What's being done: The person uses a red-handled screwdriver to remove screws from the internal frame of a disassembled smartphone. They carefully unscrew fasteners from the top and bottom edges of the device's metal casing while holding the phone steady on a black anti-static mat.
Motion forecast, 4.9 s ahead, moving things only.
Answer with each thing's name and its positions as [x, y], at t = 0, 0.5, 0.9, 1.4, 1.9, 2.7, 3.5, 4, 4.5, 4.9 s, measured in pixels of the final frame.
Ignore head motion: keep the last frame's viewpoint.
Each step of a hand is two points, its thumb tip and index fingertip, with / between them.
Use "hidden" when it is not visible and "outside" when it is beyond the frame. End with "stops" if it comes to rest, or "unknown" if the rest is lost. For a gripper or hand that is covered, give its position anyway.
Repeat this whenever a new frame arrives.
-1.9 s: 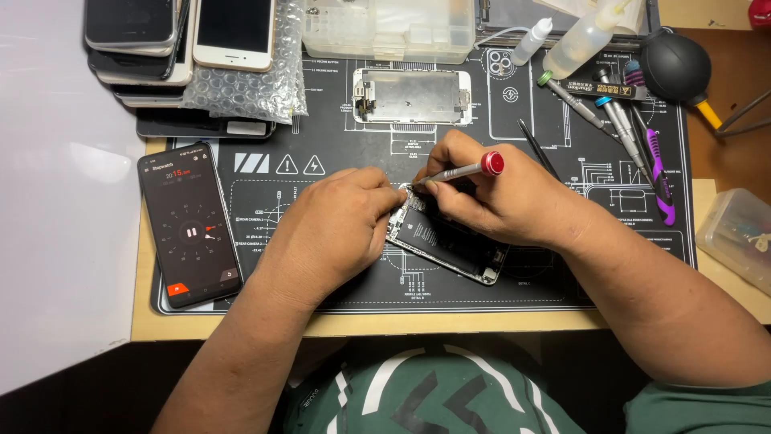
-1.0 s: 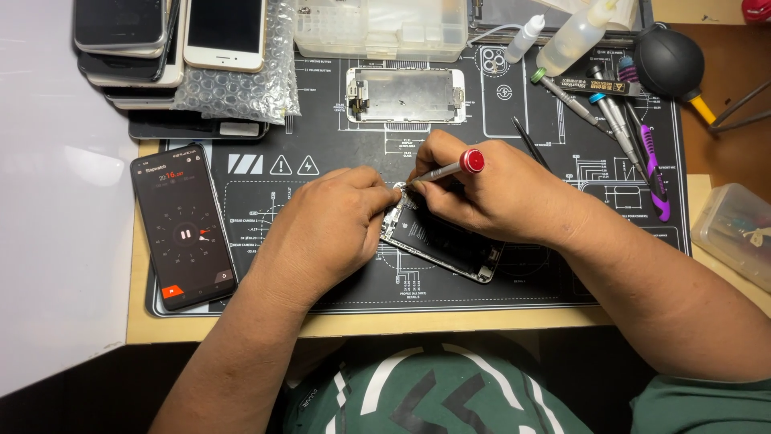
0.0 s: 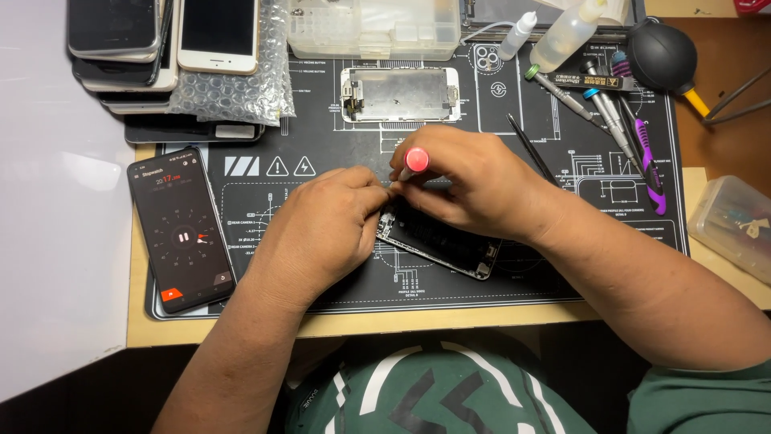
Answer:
red-capped precision screwdriver: [408, 170] [409, 165] [409, 165] [407, 164] [402, 162] [404, 164] [406, 165] [406, 166] [403, 166] [429, 157]
right hand: [398, 177]/[405, 180] [416, 161]/[399, 135] [398, 176]/[392, 133] [403, 158]/[391, 134] [415, 160]/[388, 123] [413, 159]/[393, 133] [399, 175]/[394, 131] [401, 165]/[396, 137] [405, 161]/[390, 137] [429, 158]/[435, 117]

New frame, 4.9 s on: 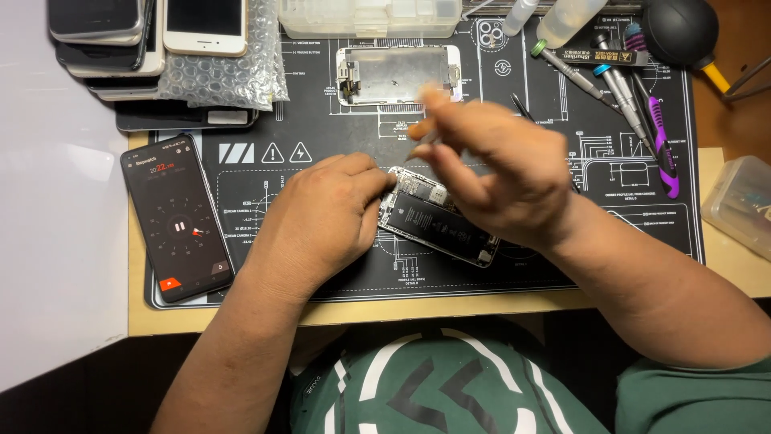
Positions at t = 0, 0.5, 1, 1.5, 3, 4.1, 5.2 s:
red-capped precision screwdriver: [426, 140] [463, 171] [469, 194] [510, 129] [458, 133] [453, 137] [427, 143]
opened smartphone body with exposed battery: [440, 218] [439, 219] [436, 235] [416, 233] [383, 216] [384, 220] [382, 223]
left hand: [371, 197]/[391, 187] [375, 210]/[352, 209] [433, 279]/[380, 190] [443, 274]/[415, 196] [398, 245]/[398, 200] [395, 250]/[388, 209] [395, 252]/[387, 212]
right hand: [426, 142]/[432, 97] [454, 181]/[451, 172] [457, 204]/[467, 202] [528, 74]/[490, 124] [427, 150]/[419, 148] [422, 152]/[415, 152] [394, 156]/[385, 144]

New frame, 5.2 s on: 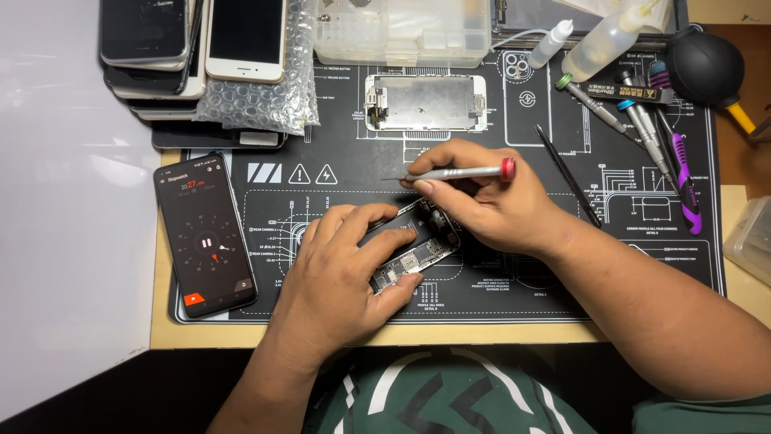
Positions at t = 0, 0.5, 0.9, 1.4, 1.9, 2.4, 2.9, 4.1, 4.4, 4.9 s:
red-capped precision screwdriver: [455, 174] [522, 201] [523, 222] [520, 222] [518, 228] [517, 229] [520, 231] [516, 229] [511, 229] [478, 227]
right hand: [423, 185]/[414, 172] [483, 216]/[471, 205] [486, 232]/[476, 227] [483, 233]/[474, 229] [481, 238]/[470, 231] [480, 239]/[469, 230] [484, 243]/[470, 230] [482, 241]/[470, 229] [483, 244]/[474, 232] [456, 238]/[449, 219]

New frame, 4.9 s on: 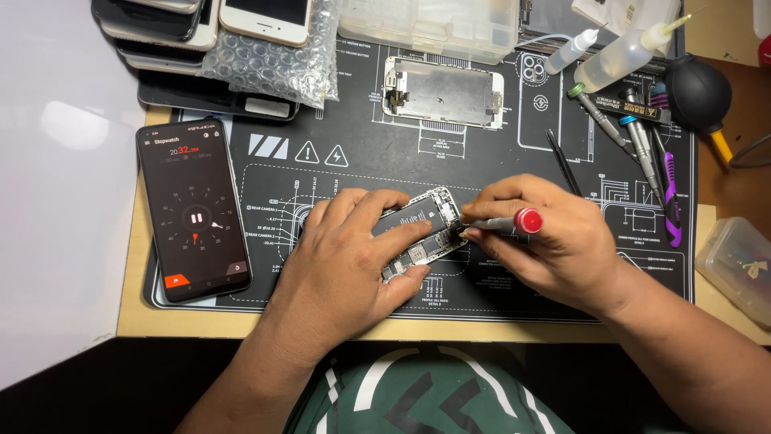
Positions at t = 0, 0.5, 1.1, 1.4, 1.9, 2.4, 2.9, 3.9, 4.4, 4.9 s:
red-capped precision screwdriver: [496, 223] [499, 216] [494, 222] [502, 220] [504, 217] [503, 222] [519, 215] [528, 150] [531, 149] [523, 176]
right hand: [471, 233]/[467, 213] [510, 217]/[525, 193] [501, 229]/[505, 206] [491, 234]/[523, 211] [503, 222]/[525, 200] [498, 230]/[526, 213] [496, 231]/[582, 193] [495, 148]/[492, 147] [496, 148]/[492, 145] [488, 183]/[483, 185]

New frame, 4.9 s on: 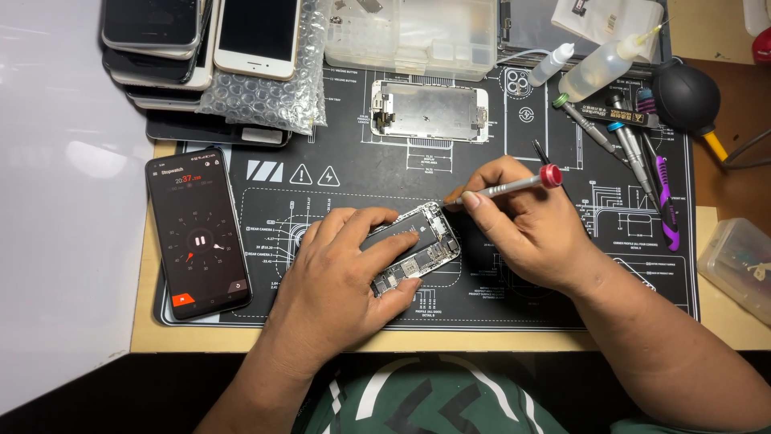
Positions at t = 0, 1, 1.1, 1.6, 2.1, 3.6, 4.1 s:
red-capped precision screwdriver: [505, 188] [499, 190] [498, 191] [492, 200] [473, 208] [452, 193] [455, 191]
right hand: [471, 197]/[468, 198] [466, 198]/[463, 200] [466, 200]/[462, 201] [462, 207]/[458, 206] [451, 219]/[451, 201] [463, 186]/[463, 158] [465, 185]/[469, 147]

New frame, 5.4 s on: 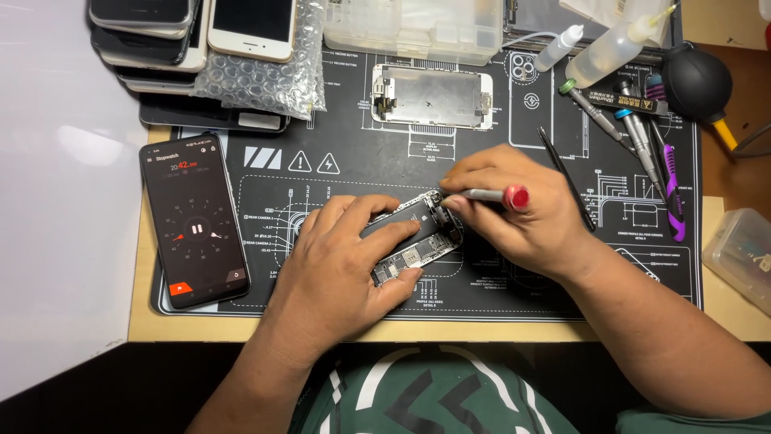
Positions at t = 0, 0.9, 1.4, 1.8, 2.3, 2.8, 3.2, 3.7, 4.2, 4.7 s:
red-capped precision screwdriver: [484, 195] [515, 151] [517, 151] [537, 152] [482, 193] [468, 199] [469, 201] [469, 203] [526, 166] [507, 177]
left hand: [415, 270]/[415, 229] [417, 271]/[414, 227] [416, 272]/[414, 228] [416, 272]/[415, 228] [399, 239]/[394, 205] [397, 237]/[396, 232] [395, 238]/[396, 236] [396, 238]/[394, 237] [396, 236]/[391, 231] [395, 232]/[397, 233]
right hand: [452, 200]/[444, 186] [488, 156]/[478, 149] [487, 155]/[478, 148] [504, 154]/[495, 142] [461, 205]/[441, 205] [455, 210]/[430, 214] [455, 213]/[433, 215] [449, 217]/[428, 218] [495, 176]/[482, 173] [479, 185]/[465, 187]

